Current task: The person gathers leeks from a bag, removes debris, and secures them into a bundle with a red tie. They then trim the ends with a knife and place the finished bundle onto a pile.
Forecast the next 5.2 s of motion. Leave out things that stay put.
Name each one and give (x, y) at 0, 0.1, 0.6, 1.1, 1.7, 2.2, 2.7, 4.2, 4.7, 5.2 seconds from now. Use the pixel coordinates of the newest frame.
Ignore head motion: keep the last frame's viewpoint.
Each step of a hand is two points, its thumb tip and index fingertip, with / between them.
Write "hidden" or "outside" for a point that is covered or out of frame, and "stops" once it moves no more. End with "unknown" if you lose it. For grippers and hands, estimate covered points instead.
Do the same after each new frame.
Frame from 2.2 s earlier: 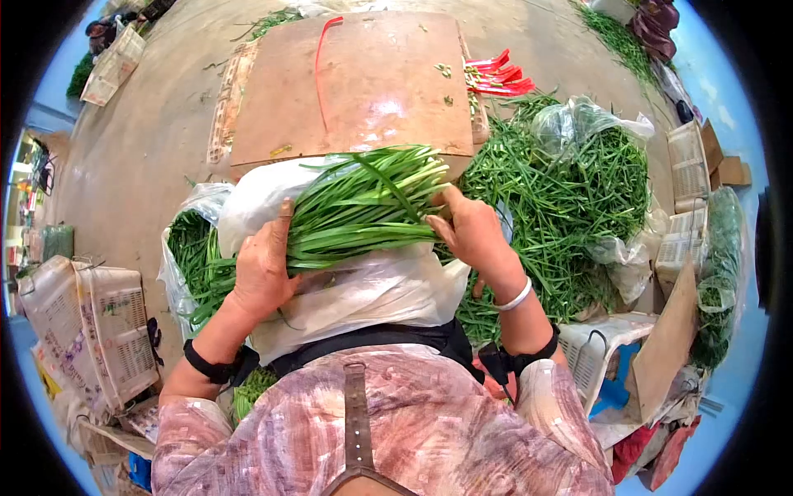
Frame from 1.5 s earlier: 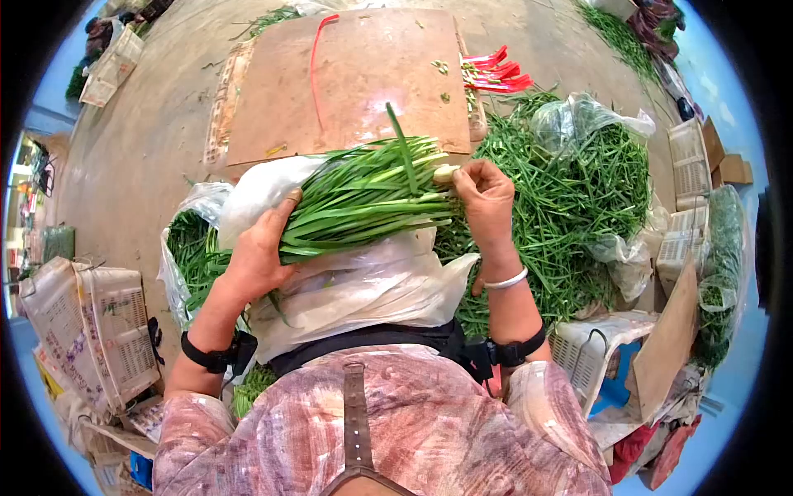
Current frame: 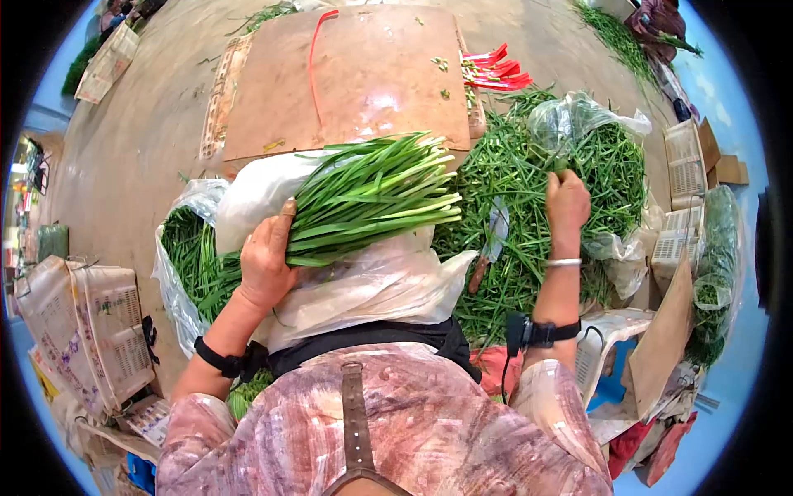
bunch of green leeks: (337, 213) (338, 212) (308, 216) (320, 220) (319, 219) (321, 222) (317, 228) stops
left hand: (308, 245)/(289, 196) (308, 245)/(291, 196) (254, 222)/(251, 180) (272, 227)/(272, 187) (274, 228)/(277, 189) (272, 232)/(278, 197) (267, 233)/(273, 201) (273, 234)/(281, 209) (274, 234)/(284, 210) (274, 234)/(288, 211)
right hand: (539, 174)/(552, 177) (543, 172)/(564, 168) (442, 190)/(439, 172) (455, 256)/(456, 250) (403, 211)/(407, 190) (545, 215)/(547, 206) (406, 251)/(404, 238) (521, 216)/(524, 212) (439, 150)/(430, 154) (490, 155)/(484, 159)

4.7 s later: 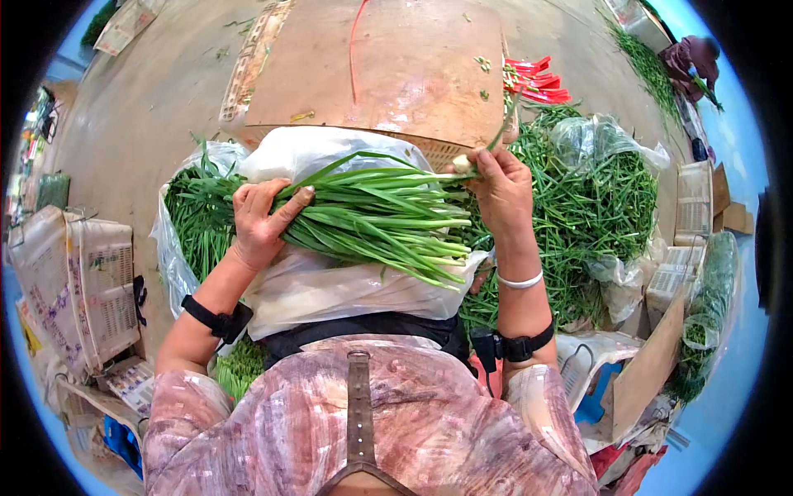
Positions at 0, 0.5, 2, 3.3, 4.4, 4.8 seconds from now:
bunch of green leeks: (342, 213) (343, 215) (310, 204) (316, 206) (509, 51) (438, 60)
left hand: (294, 209)/(311, 185) (295, 209)/(314, 187) (268, 200)/(277, 149) (270, 194)/(292, 162) (498, 148)/(482, 101) (449, 114)/(482, 119)
right hand: (480, 151)/(470, 153) (523, 164)/(516, 166) (433, 164)/(434, 132) (356, 197)/(368, 119) (482, 74)/(476, 70) (509, 77)/(507, 83)

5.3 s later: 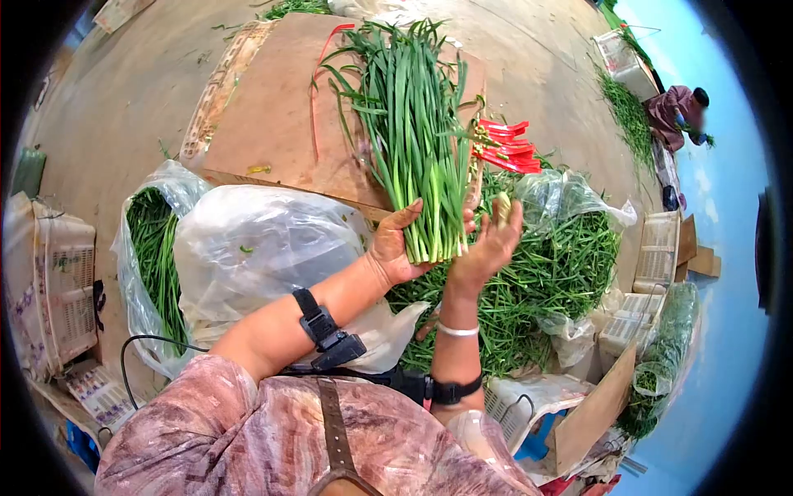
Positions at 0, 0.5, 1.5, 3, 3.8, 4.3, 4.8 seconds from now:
bunch of green leeks: (415, 136) (414, 137) (403, 322) (332, 295) (369, 58) (351, 67) (349, 68)
left hand: (416, 194)/(458, 195) (405, 188)/(445, 191) (350, 277)/(358, 263) (247, 355)/(248, 348) (307, 133)/(322, 104) (290, 121)/(303, 105) (270, 74)/(254, 71)
right hand: (512, 227)/(510, 205) (456, 220)/(468, 213) (406, 429)/(397, 400) (299, 291)/(277, 260) (353, 60)/(356, 47) (326, 85)/(333, 54) (325, 86)/(331, 54)

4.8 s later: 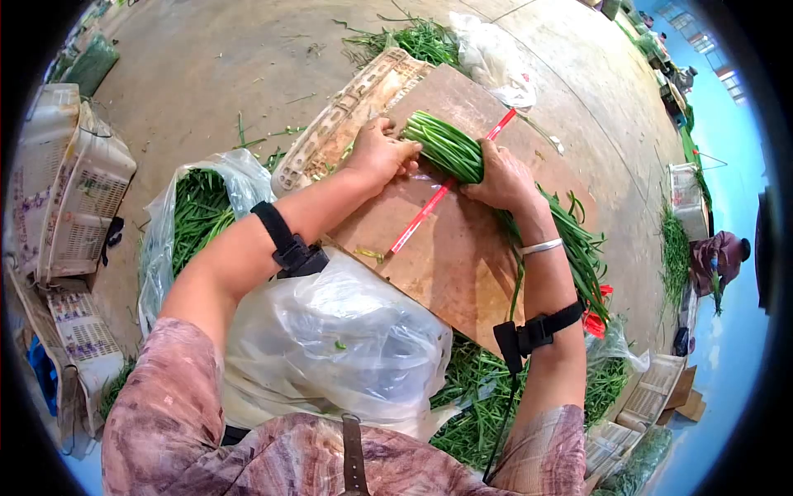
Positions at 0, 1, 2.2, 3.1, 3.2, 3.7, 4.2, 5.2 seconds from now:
bunch of green leeks: (501, 180) (511, 193) (505, 190) stops
left hand: (420, 142)/(395, 121) (454, 261)/(462, 248) (429, 150)/(422, 132) (331, 106)/(336, 98) (390, 287)/(415, 261) (449, 321)/(460, 302) (414, 141)/(420, 133) (190, 167)/(192, 164)
right hand: (468, 185)/(485, 150) (458, 200)/(483, 130) (458, 192)/(481, 132) (458, 196)/(485, 133) (458, 192)/(484, 134) (458, 192)/(483, 134) (459, 199)/(484, 135) (461, 199)/(482, 124)

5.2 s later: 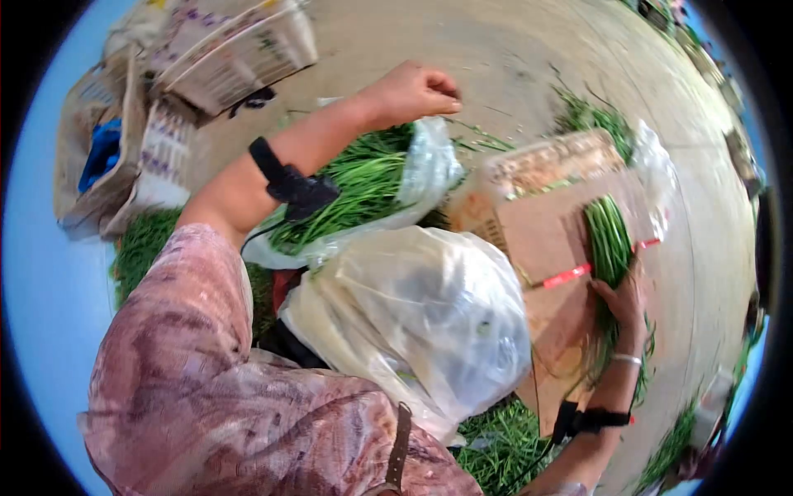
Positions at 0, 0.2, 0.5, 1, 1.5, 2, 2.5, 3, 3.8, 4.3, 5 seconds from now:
bunch of green leeks: hidden hidden hidden (345, 201) (337, 177) (321, 167) (320, 211) (305, 213) (226, 232) (495, 358) (451, 413)
left hand: (455, 106)/(450, 104) (355, 150)/(350, 135) (369, 196)/(360, 147) (371, 194)/(378, 168) (346, 174)/(348, 150) (326, 177)/(325, 144) (331, 213)/(340, 182) (346, 181)/(353, 169) (309, 218)/(319, 228) (311, 149)/(319, 146) (375, 329)/(469, 409)
right hand: (596, 281)/(641, 238) (607, 286)/(649, 242) (607, 289)/(645, 245) (569, 291)/(596, 253) (580, 273)/(597, 240) (338, 161)/(394, 129) (350, 164)/(358, 151) (349, 172)/(356, 160) (226, 268)/(220, 245) unknown

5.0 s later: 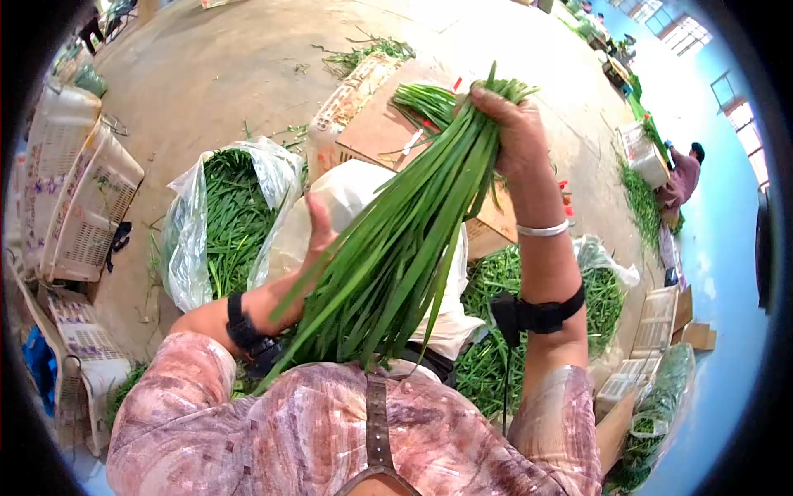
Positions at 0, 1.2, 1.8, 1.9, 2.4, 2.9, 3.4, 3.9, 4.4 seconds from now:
bunch of green leeks: (409, 223) (442, 213) (415, 228) stops
left hand: (309, 191)/(414, 209) (412, 233)/(424, 206) (378, 240)/(387, 207) (379, 241)/(388, 209) (379, 238)/(396, 199) (381, 237)/(398, 205) (374, 226)/(389, 196) (383, 222)/(400, 196) (385, 219)/(399, 191)
right hand: (475, 89)/(470, 87) (541, 229)/(536, 211) (505, 283)/(497, 276) (507, 283)/(502, 283) (497, 256)/(491, 252) (551, 288)/(545, 286) (521, 266)/(521, 262) (489, 267)/(493, 266) (541, 297)/(545, 299)

